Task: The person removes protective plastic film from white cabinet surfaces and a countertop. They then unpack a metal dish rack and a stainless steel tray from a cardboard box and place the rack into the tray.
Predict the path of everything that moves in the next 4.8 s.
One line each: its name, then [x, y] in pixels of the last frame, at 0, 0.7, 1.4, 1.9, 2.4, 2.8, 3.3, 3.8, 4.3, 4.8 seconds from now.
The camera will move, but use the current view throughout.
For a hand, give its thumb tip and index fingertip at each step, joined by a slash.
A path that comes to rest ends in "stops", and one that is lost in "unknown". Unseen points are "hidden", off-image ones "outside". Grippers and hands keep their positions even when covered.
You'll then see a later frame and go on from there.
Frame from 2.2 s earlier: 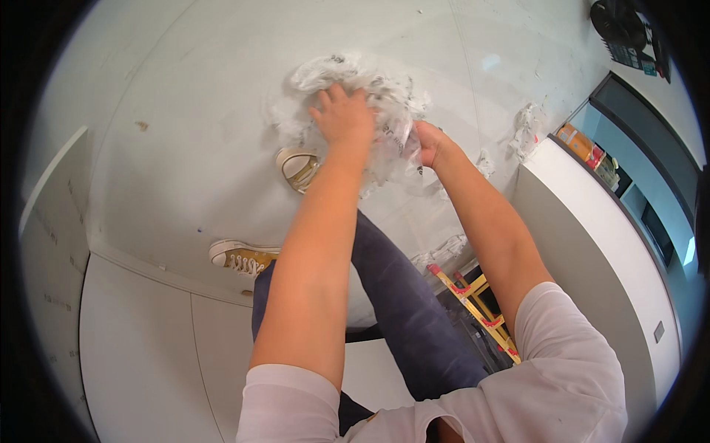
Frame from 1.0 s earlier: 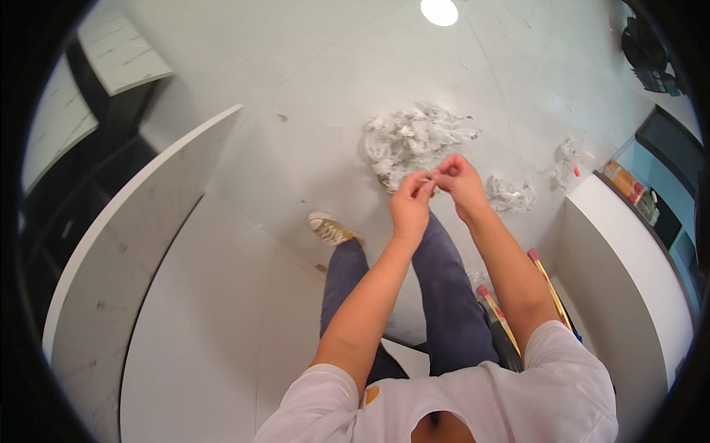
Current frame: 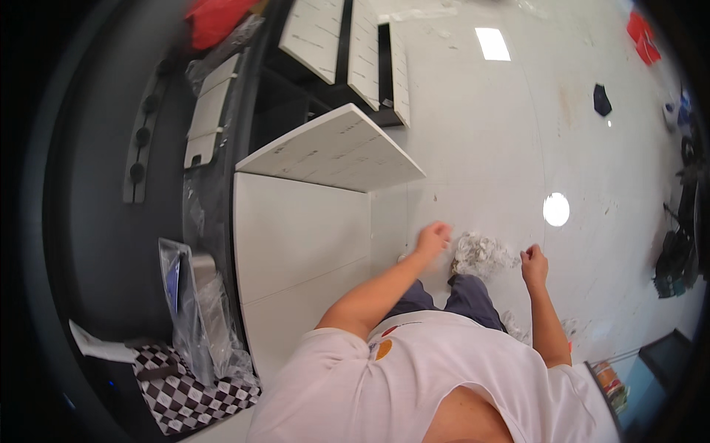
clear printed protective film sheet: [338, 157] [338, 157] [338, 157] [322, 136] [330, 144] [335, 130] [331, 135] [322, 150] [335, 136] [332, 144]
left hand: [449, 230]/[449, 231] [298, 149]/[294, 152] [291, 141]/[288, 142] [291, 139]/[288, 144] [294, 136]/[293, 135] [295, 138]/[296, 139] [300, 143]/[300, 139] [294, 148]/[291, 145] [296, 130]/[293, 136] [297, 140]/[296, 139]
right hand: [523, 254]/[527, 255] [431, 187]/[431, 184] [307, 130]/[302, 130] [291, 128]/[284, 133] [293, 128]/[288, 130] [295, 129]/[292, 133] [300, 135]/[301, 134] [315, 138]/[309, 142] [338, 166]/[338, 160] [299, 130]/[283, 133]

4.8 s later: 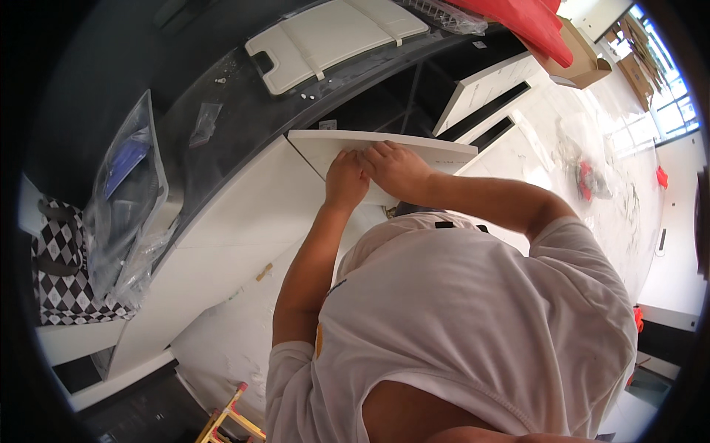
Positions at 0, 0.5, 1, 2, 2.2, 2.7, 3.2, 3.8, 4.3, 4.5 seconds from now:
clear printed protective film sheet: [377, 186] [373, 184] [368, 187] [401, 172] [405, 172] [402, 173] [402, 175] [381, 185] [378, 194] [389, 186]
left hand: [363, 166]/[364, 164] [367, 181]/[367, 177] [355, 177]/[362, 166] [423, 186]/[434, 169] [422, 191]/[435, 175] [418, 195]/[424, 185] [414, 206]/[422, 201] [385, 221]/[391, 216] [346, 161]/[343, 166] [357, 162]/[360, 163]
right hand: [378, 174]/[364, 157] [382, 179]/[380, 168] [386, 191]/[381, 188] [366, 212]/[359, 203] [395, 233]/[384, 228] [439, 187]/[437, 177] [431, 202]/[430, 199] [394, 221]/[388, 219] [403, 225]/[400, 222] [412, 222]/[415, 219]

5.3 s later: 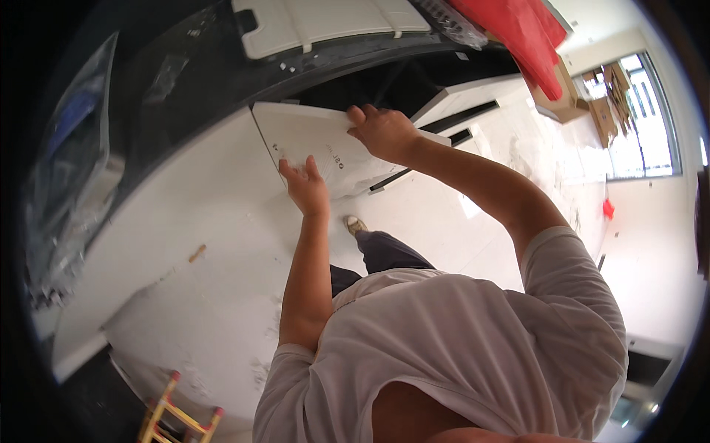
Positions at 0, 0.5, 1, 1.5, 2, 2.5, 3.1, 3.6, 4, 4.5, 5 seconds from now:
white cabinet door: [338, 150] [320, 149] [326, 150] [328, 146] [324, 143] [326, 146] [329, 154] [330, 159] [327, 149] [319, 131] [320, 128]
clear printed protective film sheet: [333, 172] [327, 163] [337, 157] [335, 154] [328, 166] [333, 188] [326, 219] [314, 207] [306, 198] [298, 171] [296, 175]
left hand: [309, 160]/[283, 159] [332, 144]/[296, 153] [323, 143]/[315, 148] [322, 144]/[316, 152] [322, 177]/[320, 181] [327, 211]/[326, 215] [338, 300]/[338, 302] [322, 328]/[316, 335] [301, 176]/[278, 187] [273, 157]/[271, 156] [266, 179]/[268, 176]
right hand: [353, 134]/[360, 117] [347, 130]/[354, 112] [348, 128]/[351, 104] [349, 125]/[354, 103] [350, 119]/[357, 100] [352, 115]/[359, 96] [349, 113]/[354, 91] [359, 129]/[357, 99] [365, 140]/[354, 99] [371, 138]/[352, 96] [373, 138]/[351, 95]

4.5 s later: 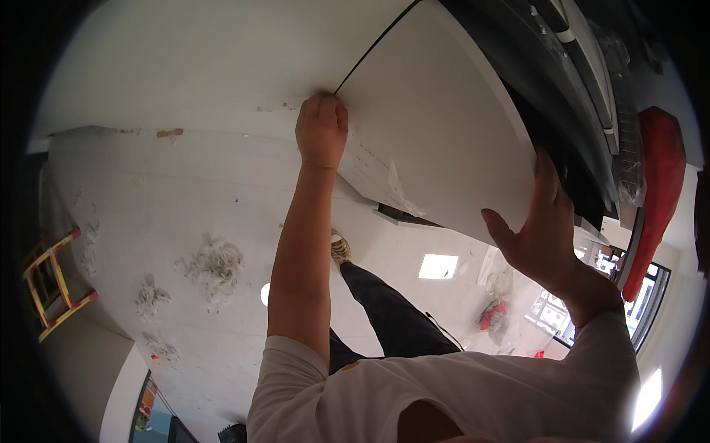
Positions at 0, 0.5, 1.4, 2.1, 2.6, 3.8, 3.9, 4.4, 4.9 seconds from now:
white cabinet door: [435, 133] [446, 132] [449, 134] [429, 130] [419, 135] [483, 198] stops
clear printed protective film sheet: [364, 155] [351, 154] [356, 163] [381, 175] [393, 184] [335, 161] [332, 158] [338, 179] [341, 180]
left hand: [335, 105]/[334, 102] [303, 122]/[307, 121] [400, 173]/[390, 172] [378, 185]/[374, 177] [389, 177]/[387, 174] [372, 171]/[367, 168] [365, 170]/[362, 167] [302, 203]/[303, 201] [359, 172]/[337, 150]
right hand: [495, 207]/[534, 144] [496, 207]/[535, 142] [493, 201]/[535, 140] [491, 195]/[534, 138] [486, 196]/[531, 140] [353, 214]/[357, 192] [339, 216]/[346, 192] [327, 237]/[320, 222] [301, 239]/[299, 227]

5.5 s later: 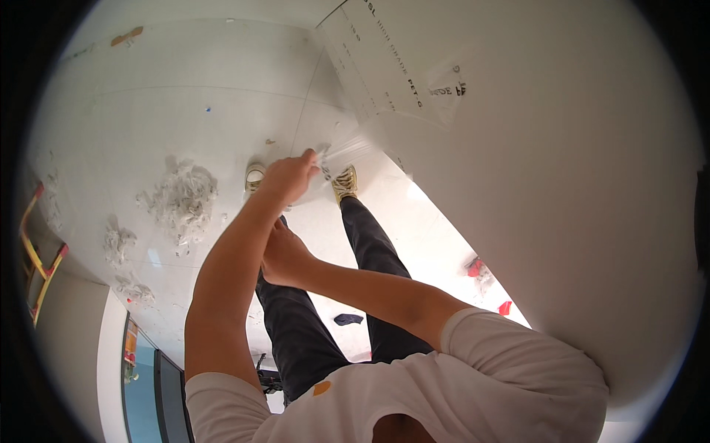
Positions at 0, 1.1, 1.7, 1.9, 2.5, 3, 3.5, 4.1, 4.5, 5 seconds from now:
clear printed protective film sheet: [377, 100] [378, 102] [374, 113] [372, 110] [387, 100] [399, 105] [401, 100] [395, 95] [389, 90] [373, 85]
left hand: [316, 171]/[309, 162] [291, 180]/[286, 177] [297, 186]/[292, 182] [290, 185]/[287, 180] [184, 192]/[180, 184] [353, 141]/[358, 137] [347, 139]/[349, 134] [326, 124]/[327, 120] [319, 110]/[317, 107] [232, 97]/[232, 83]
right hand: [264, 254]/[256, 231] [402, 170]/[392, 174] [325, 186]/[330, 187] [306, 187]/[311, 188] [266, 177]/[273, 182] [290, 208]/[294, 202] [352, 152]/[364, 129] [308, 143]/[326, 119] [296, 126]/[314, 107] [233, 138]/[236, 105]

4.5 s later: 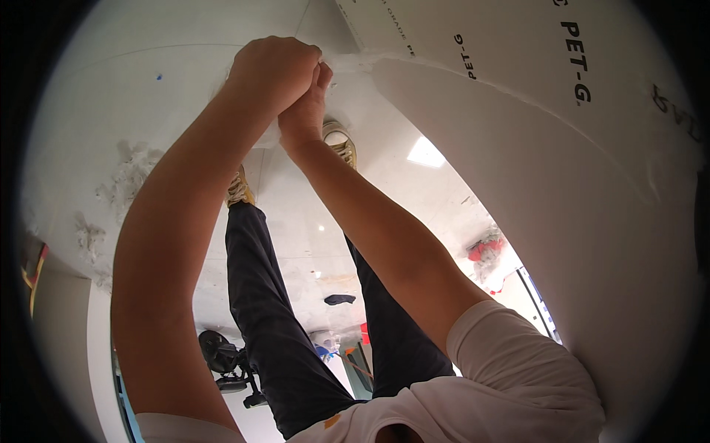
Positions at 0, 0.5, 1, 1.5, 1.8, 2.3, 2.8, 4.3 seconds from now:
white cabinet door: [566, 155] [566, 155] [566, 155] [566, 155] [661, 110] hidden hidden [660, 201]
clear printed protective film sheet: [416, 44] [400, 27] [486, 53] [658, 107] [628, 34] outside [300, 24] [251, 104]
left hand: [301, 68]/[300, 63] [141, 67]/[145, 43] [510, 76]/outside unknown
right hand: [268, 92]/[297, 62] [149, 134]/[149, 78] [496, 245]/[494, 229] [602, 313]/[625, 312] unknown

